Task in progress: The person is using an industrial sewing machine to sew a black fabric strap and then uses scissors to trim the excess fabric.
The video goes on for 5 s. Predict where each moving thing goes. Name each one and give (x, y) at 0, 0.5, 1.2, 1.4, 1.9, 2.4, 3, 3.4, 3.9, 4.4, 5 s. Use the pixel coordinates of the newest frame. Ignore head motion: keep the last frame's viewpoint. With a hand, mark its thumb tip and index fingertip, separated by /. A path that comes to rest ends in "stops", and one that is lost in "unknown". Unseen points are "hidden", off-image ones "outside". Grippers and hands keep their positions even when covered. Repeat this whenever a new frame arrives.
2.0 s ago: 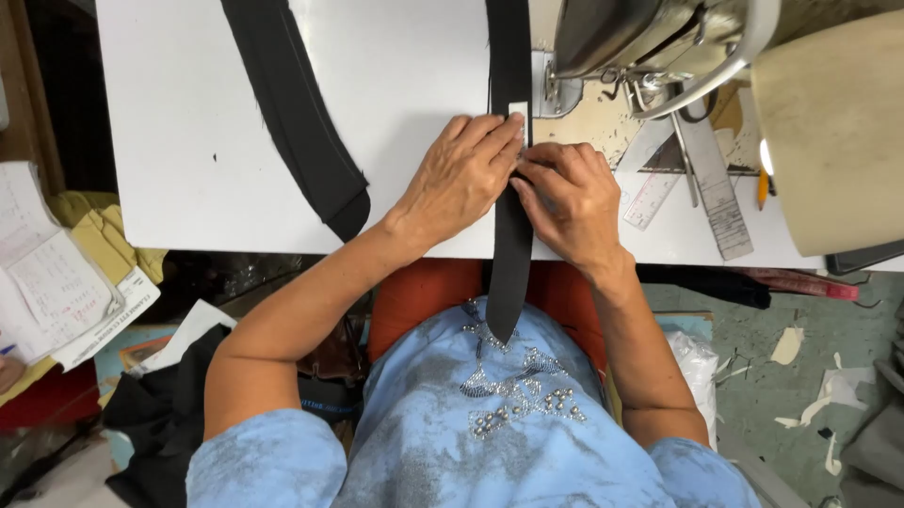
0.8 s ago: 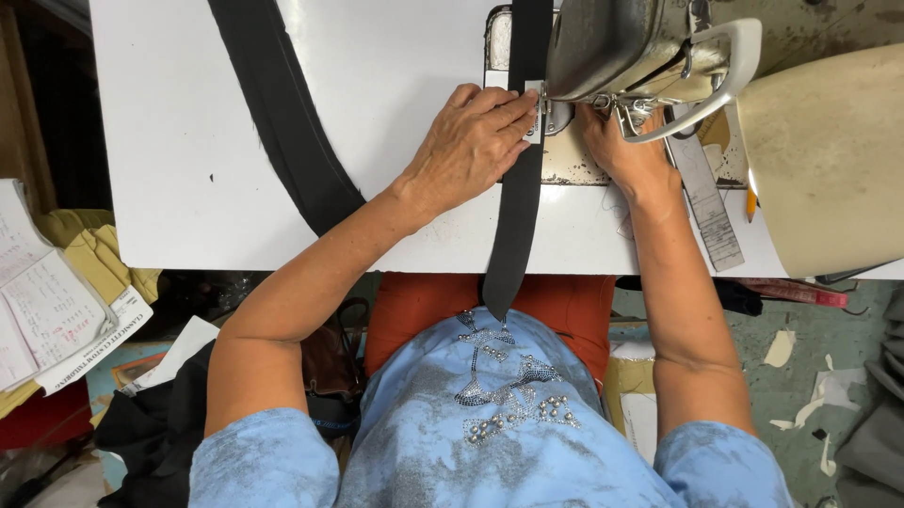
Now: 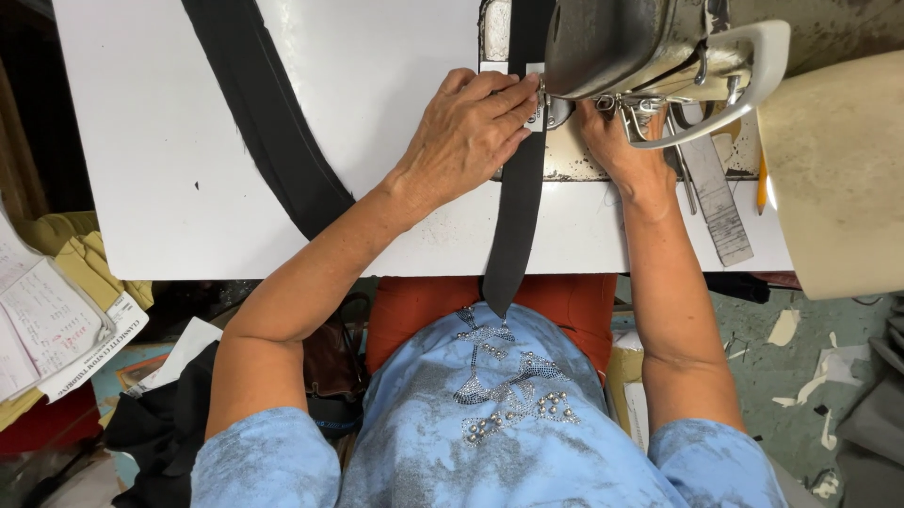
left hand: (526, 125)/(536, 98) (525, 128)/(537, 97) (524, 120)/(534, 92) (524, 119)/(533, 91) (524, 120)/(533, 101) (522, 108)/(516, 118) (524, 106)/(524, 113) (513, 93)/(518, 115) (505, 93)/(517, 113) (504, 106)/(512, 119) (518, 114)/(524, 111)
right hand: (583, 86)/(593, 78) (580, 87)/(600, 54) (586, 89)/(584, 118) (590, 86)/(588, 121) (558, 128)/(553, 113) (545, 132)/(543, 111) (542, 124)/(539, 111) (543, 119)/(539, 109) (541, 119)/(541, 112) (558, 144)/(544, 115) (576, 131)/(539, 117)

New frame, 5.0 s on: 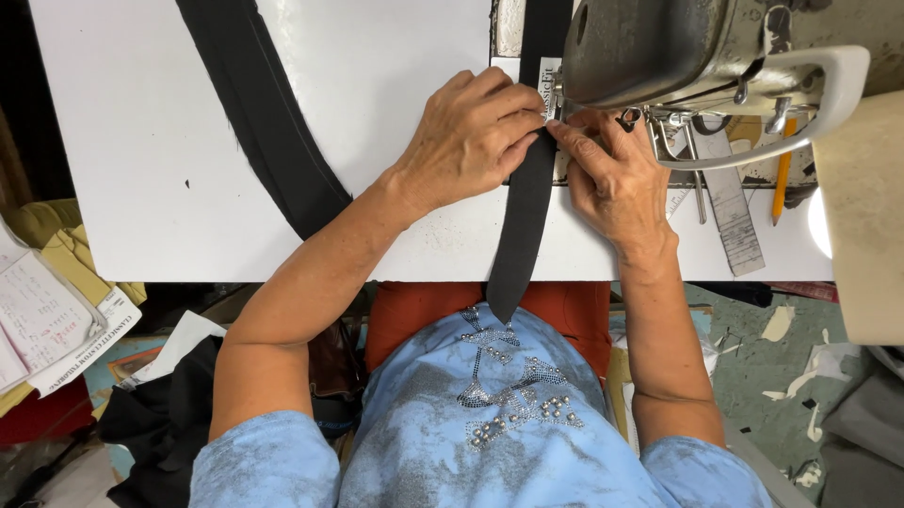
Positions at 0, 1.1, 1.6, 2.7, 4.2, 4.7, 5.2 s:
narrow black fabric strap: (538, 130) (538, 130) (538, 129) (538, 120) (542, 103) (542, 97) (542, 106)
white printed garment label: (549, 90) (548, 89) (549, 88) (549, 80) (551, 59) (552, 53) (551, 61)
left hand: (530, 119)/(536, 117) (534, 100)/(532, 119) (517, 116)/(545, 118) (518, 125)/(542, 112) (528, 116)/(545, 92) (521, 106)/(545, 89) (510, 113)/(551, 89)
right hand: (590, 139)/(553, 124) (595, 141)/(557, 120) (586, 136)/(553, 124) (588, 134)/(554, 118) (594, 137)/(556, 121) (880, 394)/(893, 409) outside

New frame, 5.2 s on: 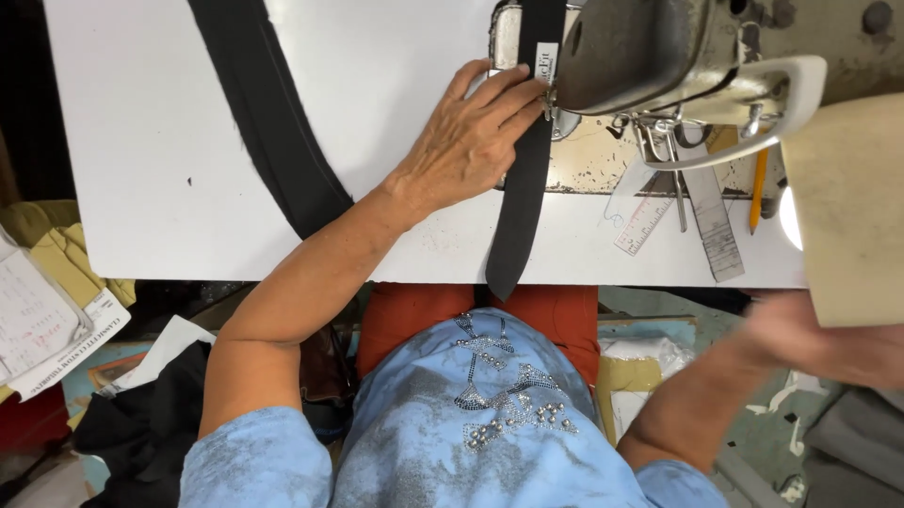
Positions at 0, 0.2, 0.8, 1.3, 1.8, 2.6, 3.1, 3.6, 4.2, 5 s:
white printed garment label: (544, 71) (546, 68) (522, 85) (519, 106) (520, 104) (517, 106) (517, 108) (516, 106) (518, 101) (518, 92)
left hand: (505, 119)/(544, 97) (504, 125)/(545, 93) (546, 154)/(531, 114) (552, 175)/(537, 118) (525, 142)/(537, 114) (513, 138)/(535, 125) (516, 142)/(539, 121) (513, 144)/(537, 126) (515, 140)/(540, 116) (511, 124)/(537, 100)
right hand: (890, 364)/outside (520, 252)/(536, 207) (556, 218)/(602, 178) (699, 168)/(666, 135) (573, 141)/(550, 118) (572, 146)/(546, 126) (574, 146)/(547, 126) (580, 147)/(552, 124) (578, 150)/(552, 124) (585, 149)/(558, 111)

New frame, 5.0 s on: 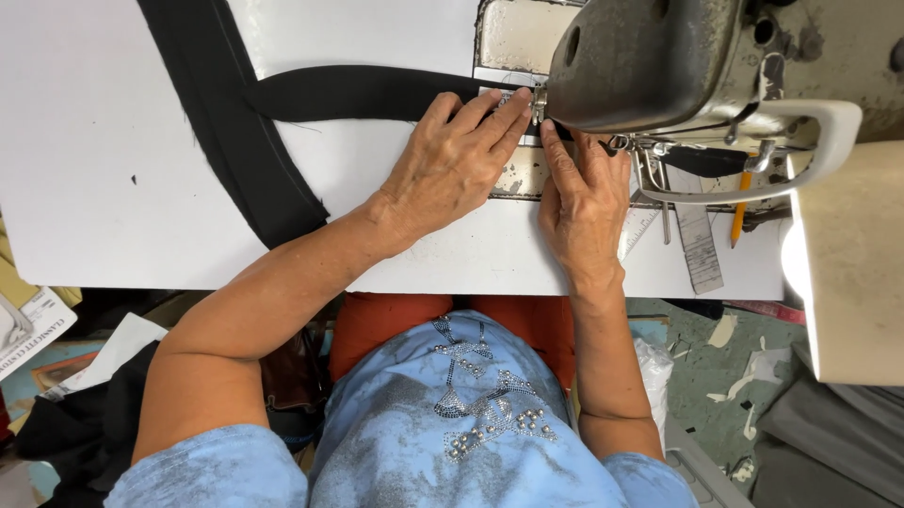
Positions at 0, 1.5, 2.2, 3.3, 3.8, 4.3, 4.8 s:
narrow black fabric strap: (517, 110) (520, 109) (527, 113) (536, 132) (538, 129) (535, 126) (531, 126)
white printed garment label: (506, 99) (506, 97) (505, 98) (529, 147) (529, 144) (527, 142) (529, 134)
left hand: (497, 132)/(526, 108) (500, 132)/(531, 103) (497, 131)/(530, 105) (522, 156)/(529, 122) (523, 154)/(528, 128) (527, 151)/(525, 126) (520, 133)/(530, 117)
right hand: (573, 163)/(547, 122) (575, 167)/(549, 118) (586, 169)/(558, 148) (567, 163)/(539, 149) (564, 162)/(538, 159) (560, 163)/(532, 158) (564, 160)/(533, 146)

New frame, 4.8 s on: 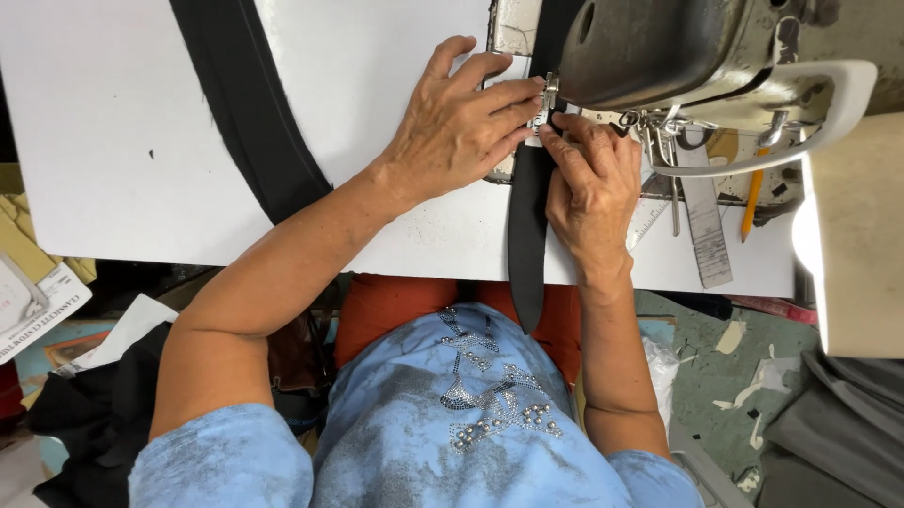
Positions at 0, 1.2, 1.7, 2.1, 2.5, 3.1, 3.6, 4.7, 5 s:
left hand: (531, 117)/(541, 100) (532, 137)/(530, 128) (530, 126)/(525, 129) (532, 115)/(521, 131) (532, 128)/(528, 126) (528, 111)/(523, 130) (522, 108)/(525, 128) (509, 121)/(520, 129) (512, 121)/(519, 129)
right hand: (574, 144)/(544, 129) (540, 150)/(545, 128) (544, 155)/(542, 129) (542, 142)/(544, 133) (545, 136)/(544, 132) (548, 134)/(545, 129) (547, 134)/(547, 142) (564, 154)/(561, 129) (549, 145)/(544, 135)

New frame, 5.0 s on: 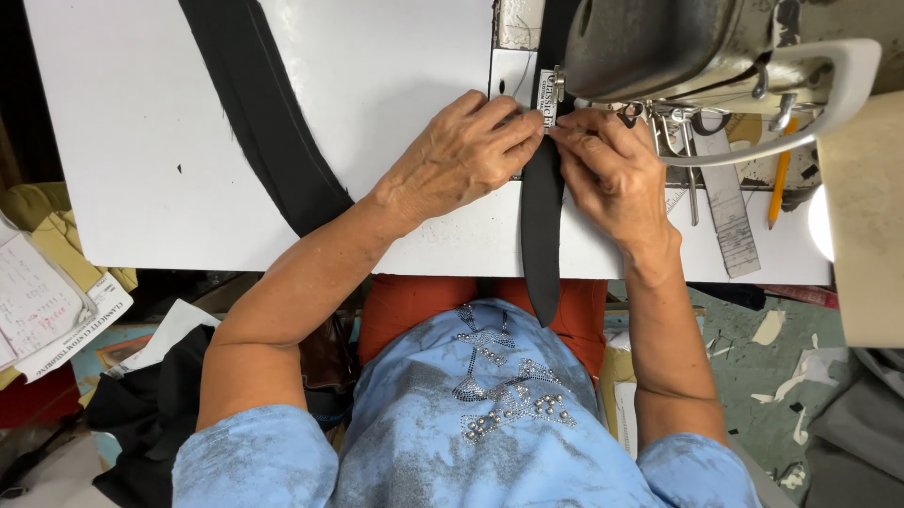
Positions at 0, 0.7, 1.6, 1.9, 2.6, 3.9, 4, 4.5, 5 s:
left hand: (520, 118)/(528, 125) (519, 126)/(537, 128) (515, 128)/(535, 130) (518, 136)/(531, 141) (499, 121)/(536, 117) (513, 123)/(537, 128) (513, 127)/(533, 132) (527, 135)/(540, 134) (546, 178)/(541, 140)
right hand: (560, 139)/(554, 130) (553, 132)/(556, 130) (568, 151)/(549, 132) (568, 157)/(549, 146) (570, 151)/(547, 135) (578, 145)/(552, 134) (579, 145)/(552, 132) (577, 155)/(552, 144) (574, 153)/(551, 140)

